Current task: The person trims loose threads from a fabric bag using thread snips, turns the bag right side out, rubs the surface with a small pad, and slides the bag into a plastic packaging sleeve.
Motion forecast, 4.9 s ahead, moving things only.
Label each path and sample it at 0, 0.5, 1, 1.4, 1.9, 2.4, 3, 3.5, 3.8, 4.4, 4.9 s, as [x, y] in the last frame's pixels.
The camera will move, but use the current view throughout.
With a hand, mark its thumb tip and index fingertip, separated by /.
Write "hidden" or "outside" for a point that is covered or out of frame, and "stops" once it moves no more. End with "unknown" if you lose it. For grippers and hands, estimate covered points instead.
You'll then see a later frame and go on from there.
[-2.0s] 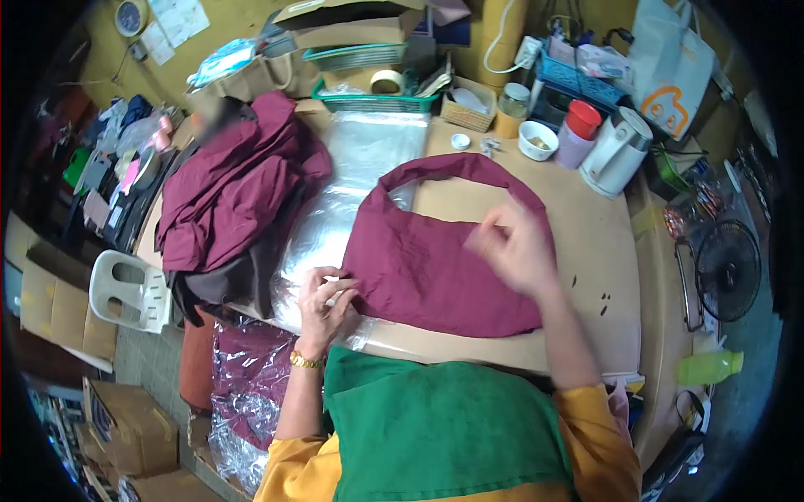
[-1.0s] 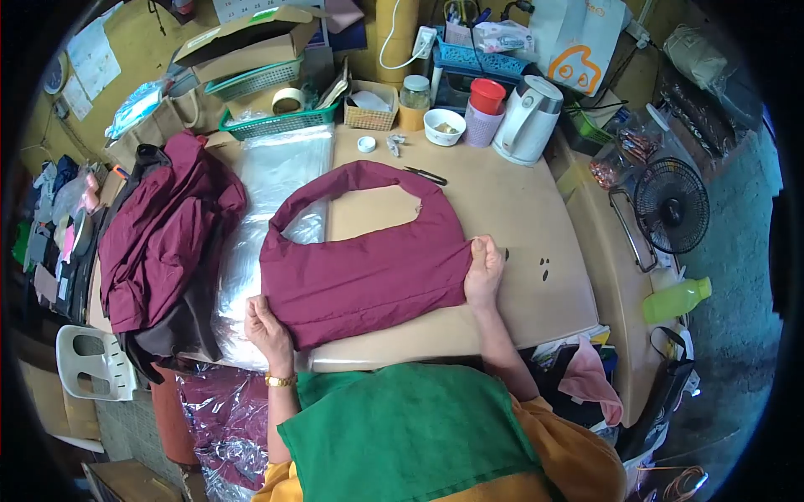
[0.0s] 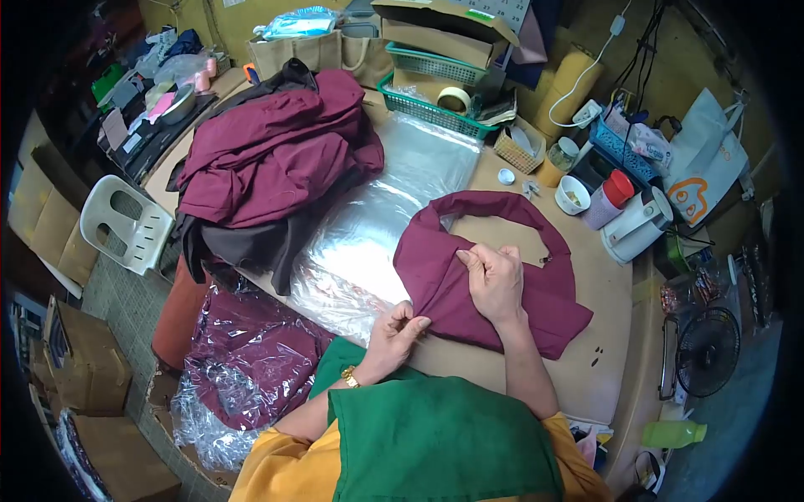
left hand: [423, 316]/[414, 328] [418, 304]/[415, 319] [416, 279]/[412, 276] [374, 262]/[371, 277] [542, 297]/[533, 294] [525, 325]/[531, 287] [385, 312]/[395, 297] [386, 312]/[396, 303] [386, 328]/[395, 314] [386, 319]/[392, 311] [394, 308]/[382, 255]
right hand: [460, 253]/[473, 267] [464, 251]/[479, 270] [451, 296]/[472, 293] [554, 296]/[559, 319] [569, 322]/[575, 323] [555, 350]/[584, 331] [543, 345]/[551, 341] [550, 349]/[554, 349] [561, 357]/[564, 356] [515, 320]/[533, 294] [510, 322]/[526, 291]

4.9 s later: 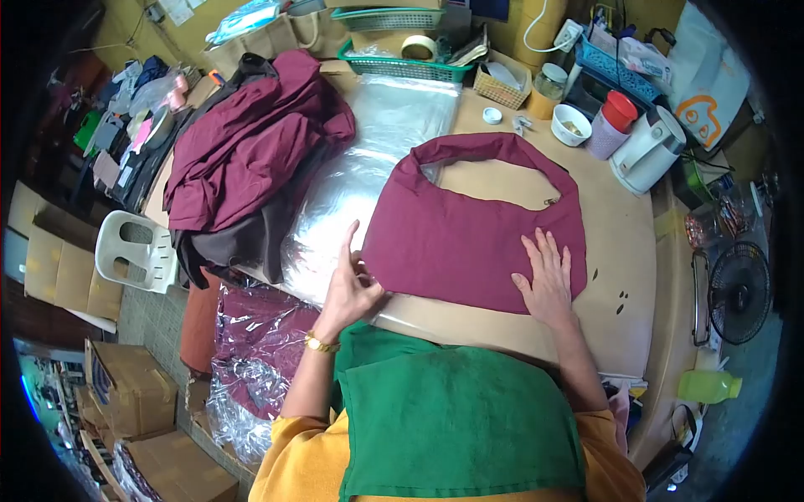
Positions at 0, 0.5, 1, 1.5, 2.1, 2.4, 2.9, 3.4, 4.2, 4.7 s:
maroon fabric shoulder bag: [471, 246] [481, 261] [481, 261] [481, 261] [488, 252] [492, 251] [503, 252] stops
small whitish cloth pad: [521, 124] [521, 124] [521, 124] [521, 124] [521, 124] [521, 124] [521, 124] [516, 124] [498, 224] [505, 228]
left hand: [381, 277]/[358, 225] [462, 324]/[479, 276] [399, 285]/[405, 242] [367, 282]/[351, 257] [396, 162]/[420, 166] [386, 171]/[408, 165] [468, 204]/[464, 192] [494, 266]/[494, 226] [505, 283]/[497, 234] [505, 282]/[497, 234]
right hand: [515, 275]/[528, 238] [517, 293]/[535, 251] unknown

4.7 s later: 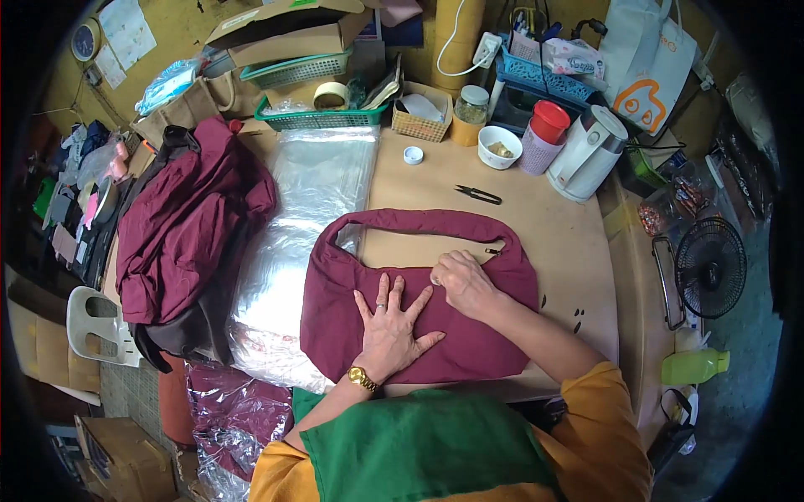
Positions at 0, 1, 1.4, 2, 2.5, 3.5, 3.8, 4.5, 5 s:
maroon fabric shoulder bag: [422, 316] [422, 316] [422, 316] [422, 316] [422, 316] [422, 334] stops
small whitish cloth pad: [436, 279] [413, 150] [432, 290] [412, 291] [436, 291] [416, 288] stops
right hand: [442, 285]/[439, 279] [419, 140]/[415, 139] [439, 296]/[433, 294] [420, 294]/[418, 293] [441, 296]/[439, 295] [423, 294]/[423, 293] [423, 293]/[422, 293] [418, 292]/[416, 283] [481, 186]/[483, 185]

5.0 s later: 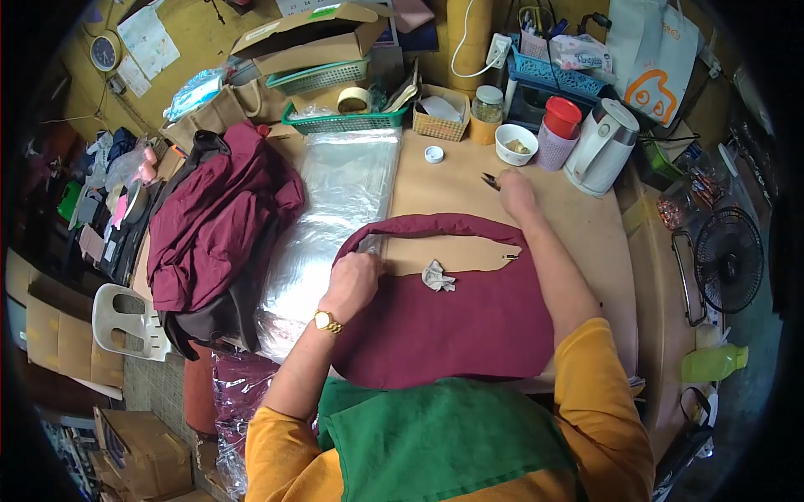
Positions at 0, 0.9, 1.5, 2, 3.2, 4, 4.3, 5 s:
black thread snips: [494, 183] [396, 284] [469, 208] [499, 210] stops
left hand: [374, 269]/[371, 271] [379, 270]/[374, 276] [274, 275]/[252, 243] [384, 285]/[376, 253] [390, 320]/[392, 289] [383, 280]/[380, 260] [393, 280]/[381, 276] [395, 287]/[388, 284]
right hand: [499, 182]/[501, 181] [397, 290]/[396, 271] [466, 217]/[469, 204] [403, 270]/[406, 261] [410, 251]/[412, 253] [404, 249]/[412, 257] [406, 252]/[415, 256] [402, 273]/[406, 274]

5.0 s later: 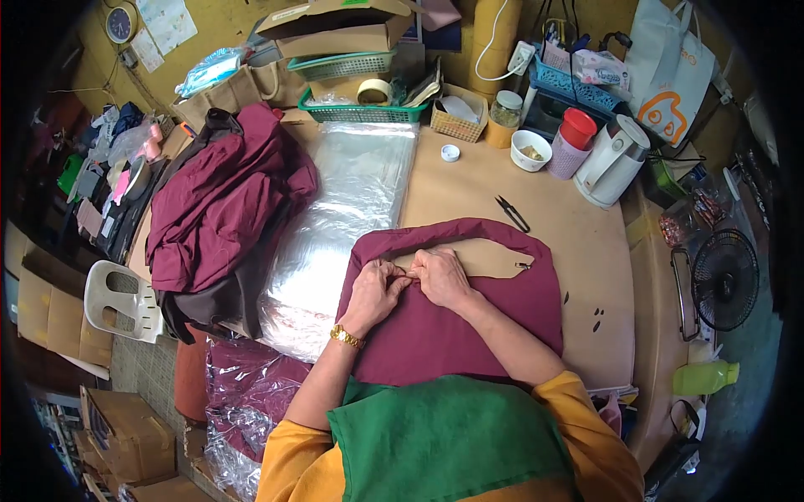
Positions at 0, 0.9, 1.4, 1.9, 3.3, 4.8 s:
small whitish cloth pad: hidden [449, 285] [471, 274] [467, 284] [445, 290] [455, 292]
left hand: [407, 281]/[400, 277] [406, 284]/[399, 276] [459, 351]/[447, 294] [456, 356]/[443, 297] [444, 337]/[441, 301] [447, 338]/[452, 303]
right hand: [414, 267]/[418, 268] [436, 230]/[438, 239] [470, 280]/[468, 274] [472, 283]/[470, 284] [451, 291]/[447, 290] [461, 300]/[458, 300]

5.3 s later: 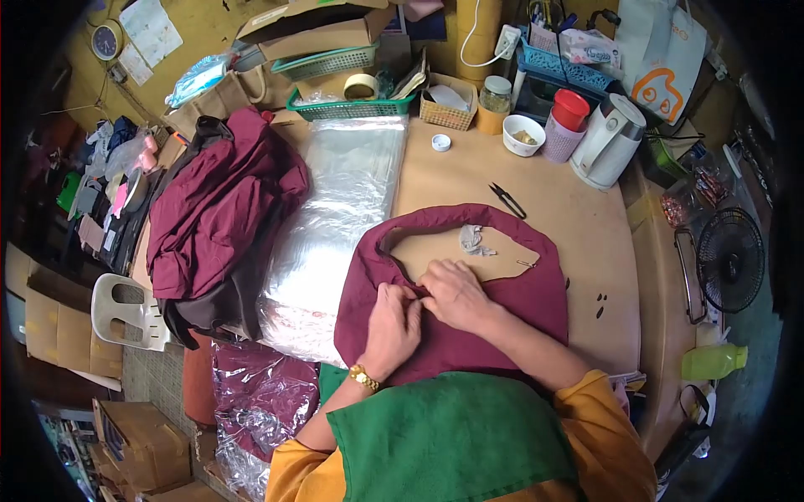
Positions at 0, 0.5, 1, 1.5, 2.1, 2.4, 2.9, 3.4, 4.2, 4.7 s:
left hand: [417, 306]/[410, 296] [397, 272]/[400, 293] [390, 278]/[407, 289] [389, 278]/[407, 290] [387, 276]/[406, 284] [396, 282]/[406, 289] stops
right hand: [424, 297]/[427, 288] [424, 298]/[431, 298] [398, 279]/[404, 278] [406, 262]/[411, 264] [433, 237]/[436, 243] [449, 259]/[451, 255] [430, 260]/[432, 262] [422, 276]/[426, 272] [419, 280]/[426, 278] [425, 259]/[429, 262]

